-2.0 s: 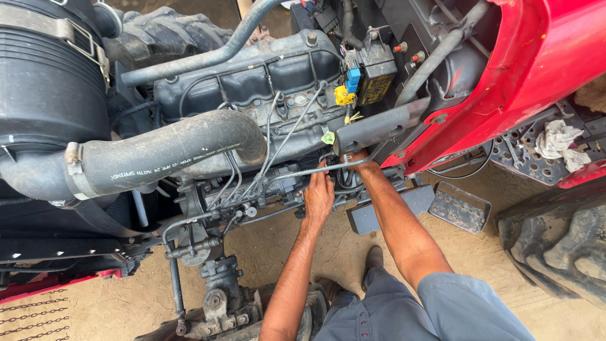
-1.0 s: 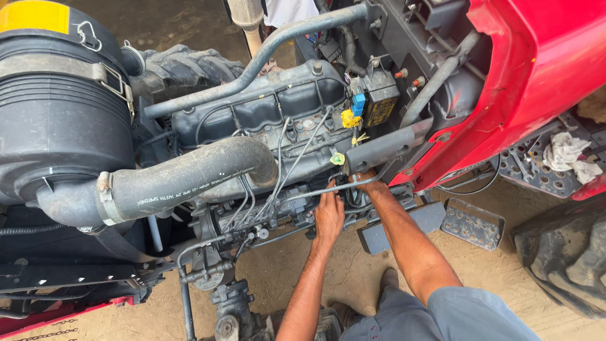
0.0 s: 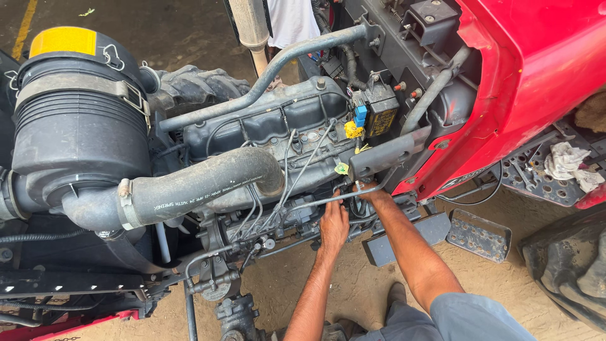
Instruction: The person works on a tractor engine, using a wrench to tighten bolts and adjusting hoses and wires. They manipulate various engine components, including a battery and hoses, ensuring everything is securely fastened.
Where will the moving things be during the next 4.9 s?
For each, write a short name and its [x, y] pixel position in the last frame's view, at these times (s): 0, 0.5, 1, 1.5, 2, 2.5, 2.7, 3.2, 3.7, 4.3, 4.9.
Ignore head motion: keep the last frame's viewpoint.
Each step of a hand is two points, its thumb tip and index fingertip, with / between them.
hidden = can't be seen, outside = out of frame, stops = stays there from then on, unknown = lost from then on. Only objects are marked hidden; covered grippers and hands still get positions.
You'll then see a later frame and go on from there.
left hand: [342, 207]/[336, 191] [344, 205]/[338, 189] [345, 209]/[343, 196] [346, 212]/[347, 203] [345, 213]/[347, 205] [346, 210]/[347, 201] [345, 207]/[346, 199] [355, 189]/[355, 184] [356, 182]/[354, 177] [354, 180]/[353, 178] [375, 192]/[372, 187]

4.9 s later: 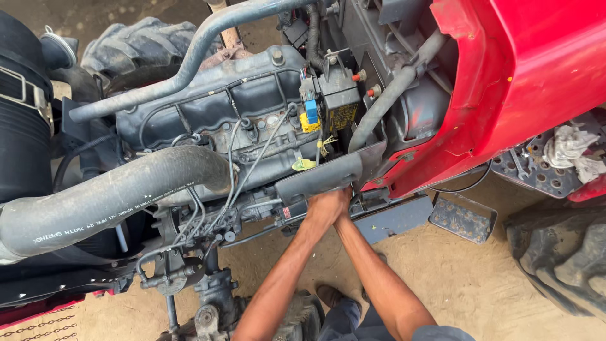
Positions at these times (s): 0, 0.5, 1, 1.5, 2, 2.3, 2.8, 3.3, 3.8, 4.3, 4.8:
black control cable with metal end: hidden hidden [473, 187] [482, 173] [467, 174] [460, 174] [461, 178] [458, 180] [461, 180] [330, 185] [331, 183]
left hand: [343, 190]/[341, 184] [344, 179]/[342, 178] [347, 181]/[347, 179] [346, 183]/[347, 181] [344, 171]/[343, 171] [338, 174]/[343, 173] [347, 169]/[348, 173] [336, 171]/[345, 169] [334, 175]/[339, 172] [338, 181]/[339, 173] [336, 180]/[338, 172]
right hand: [323, 183]/[320, 176] [341, 194]/[338, 188] [432, 189]/[430, 179] [431, 170]/[427, 166] [420, 167]/[414, 160] [418, 162]/[414, 149] [411, 164]/[411, 156] [408, 161]/[408, 157] [405, 157]/[405, 150] stops

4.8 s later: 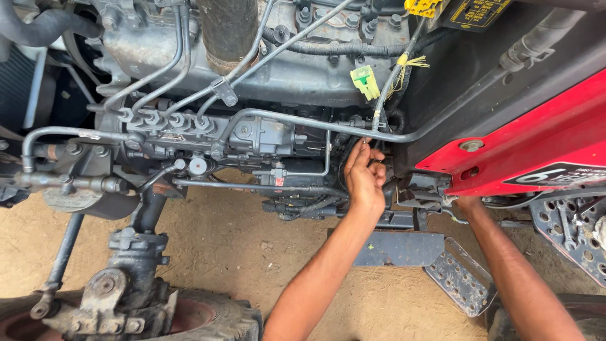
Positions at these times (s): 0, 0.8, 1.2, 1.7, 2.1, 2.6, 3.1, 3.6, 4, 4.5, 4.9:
black control cable with metal end: [347, 157] [342, 164] [344, 166] [347, 157] [349, 154] [353, 142] [347, 140] [307, 134] [319, 126] [567, 173] [598, 134]
left hand: [366, 145]/[372, 137] [381, 129]/[385, 131] [332, 128]/[336, 112] [347, 120]/[354, 121] [350, 121]/[358, 120] [348, 118]/[349, 115] [338, 115]/[335, 119] [299, 132]/[298, 121] [314, 153]/[290, 129] [504, 247]/[527, 227] [556, 152]/[552, 142]
right hand: [444, 170]/[443, 161] [444, 174]/[449, 166] [456, 174]/[454, 159] [457, 173]/[461, 156] [463, 177]/[465, 160] [467, 181]/[469, 163] [453, 182]/[463, 162] [472, 186]/[484, 158] [482, 183]/[496, 163] [558, 171]/[570, 158] outside

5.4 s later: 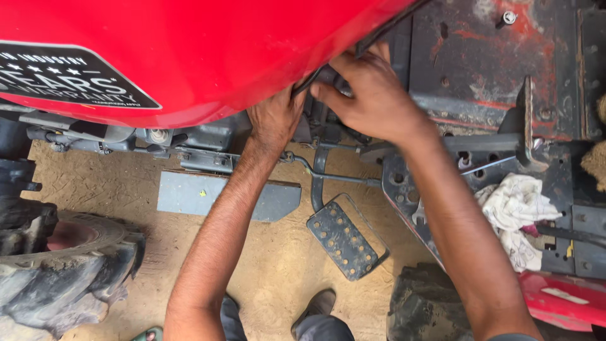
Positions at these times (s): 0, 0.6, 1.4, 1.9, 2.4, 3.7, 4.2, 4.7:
black control cable with metal end: [311, 78] [369, 46] [369, 38] [368, 44] outside [15, 49] outside outside
left hand: [308, 76]/[297, 60] [255, 95]/[252, 81] [241, 62]/[244, 39] [255, 62]/[250, 42] [234, 168]/[235, 143] outside outside outside
right hand: [314, 89]/[313, 56] [326, 33]/[327, 27] [334, 65]/[322, 40] [330, 65]/[325, 45] [321, 86]/[324, 55] [27, 39]/[35, 35] [53, 13]/[46, 8] [61, 10]/[75, 13]

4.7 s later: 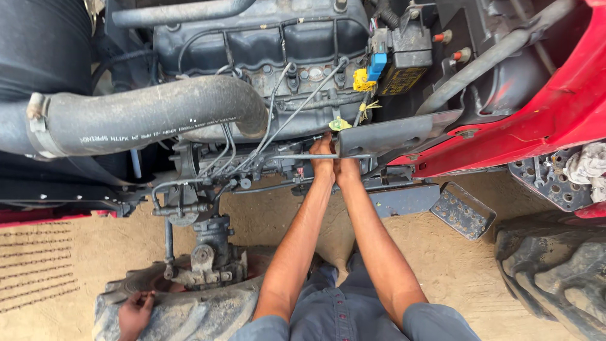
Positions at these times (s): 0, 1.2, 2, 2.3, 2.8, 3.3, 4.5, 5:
black control cable with metal end: [308, 142] hidden hidden hidden [306, 149] [304, 148] [322, 142] [303, 153]
left hand: [328, 135]/[333, 141] [324, 135]/[331, 135] [325, 135]/[328, 134] [322, 135]/[321, 134] [328, 135]/[330, 137] [321, 133]/[328, 141] [307, 142]/[314, 142] [289, 151]/[305, 149]
right hand: [344, 140]/[340, 138] [363, 134]/[358, 133] [358, 131]/[354, 131] [359, 132]/[355, 132] [357, 131]/[353, 131] [358, 129]/[355, 130] [355, 142]/[353, 142] [312, 158]/[307, 143]

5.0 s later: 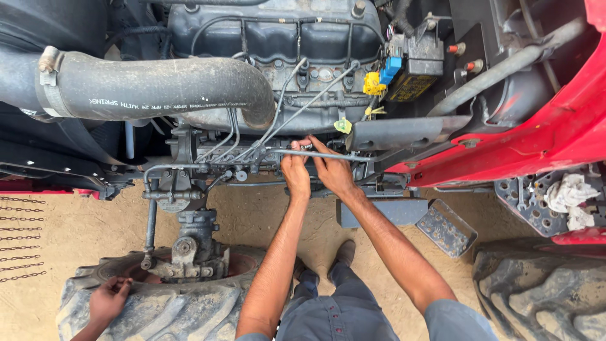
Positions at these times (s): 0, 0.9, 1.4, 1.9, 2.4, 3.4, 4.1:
left hand: [293, 143]/[308, 143] [290, 140]/[306, 138] [287, 140]/[304, 138] [301, 143]/[307, 138] [315, 145]/[310, 138] [319, 140]/[319, 139] [324, 136]/[326, 138]
right hand: [315, 152]/[312, 136] [324, 152]/[320, 138] [344, 157]/[343, 149] [357, 156]/[353, 158] [362, 144]/[364, 142] [348, 149]/[352, 147] [357, 134]/[355, 131]

